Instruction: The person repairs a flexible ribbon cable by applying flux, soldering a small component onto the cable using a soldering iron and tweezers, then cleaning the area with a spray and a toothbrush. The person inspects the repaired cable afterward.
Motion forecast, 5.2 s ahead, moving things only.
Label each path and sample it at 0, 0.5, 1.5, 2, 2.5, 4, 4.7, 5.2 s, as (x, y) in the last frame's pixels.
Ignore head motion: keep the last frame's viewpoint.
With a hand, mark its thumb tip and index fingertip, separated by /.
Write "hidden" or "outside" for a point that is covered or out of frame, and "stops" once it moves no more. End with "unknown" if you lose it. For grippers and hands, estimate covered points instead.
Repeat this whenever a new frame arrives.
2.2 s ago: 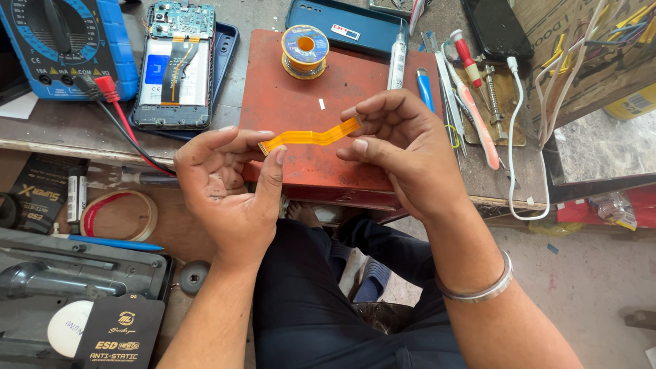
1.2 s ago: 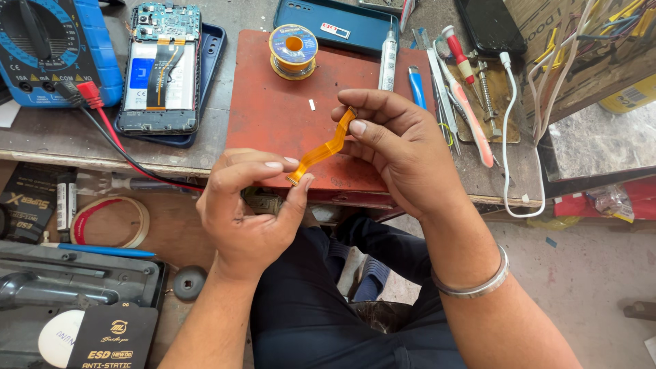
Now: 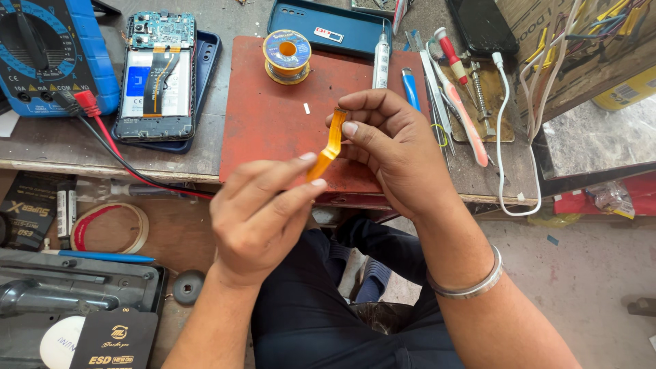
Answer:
orange flexible ribbon cable: (331, 151) (333, 151) (333, 153) (333, 154) (332, 155) (283, 144) (283, 155) (275, 152)
right hand: (351, 123)/(344, 103) (350, 122)/(344, 100) (348, 126)/(345, 100) (347, 128)/(347, 102) (348, 130)/(347, 103) (346, 134)/(349, 98) (342, 128)/(342, 98) (321, 141)/(321, 118)

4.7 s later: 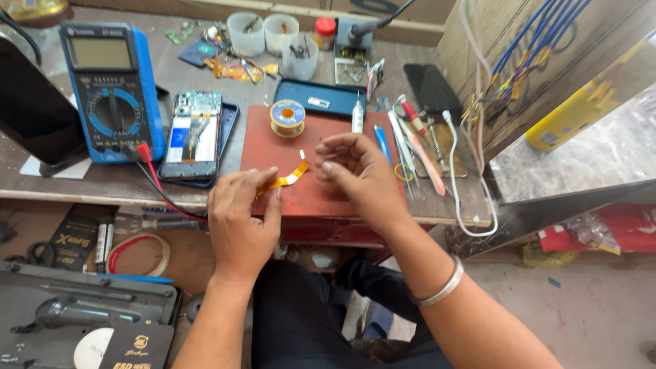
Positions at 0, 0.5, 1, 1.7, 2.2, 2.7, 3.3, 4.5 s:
left hand: (278, 191)/(273, 171) (276, 195)/(268, 173) (290, 198)/(288, 176) (304, 197)/(300, 178) stops
right hand: (325, 163)/(325, 143) (311, 173)/(311, 156) (340, 165)/(325, 153) (334, 161)/(323, 151) (330, 175)/(320, 169) (326, 172)/(318, 157) (325, 160)/(320, 147) (320, 167)/(317, 166)

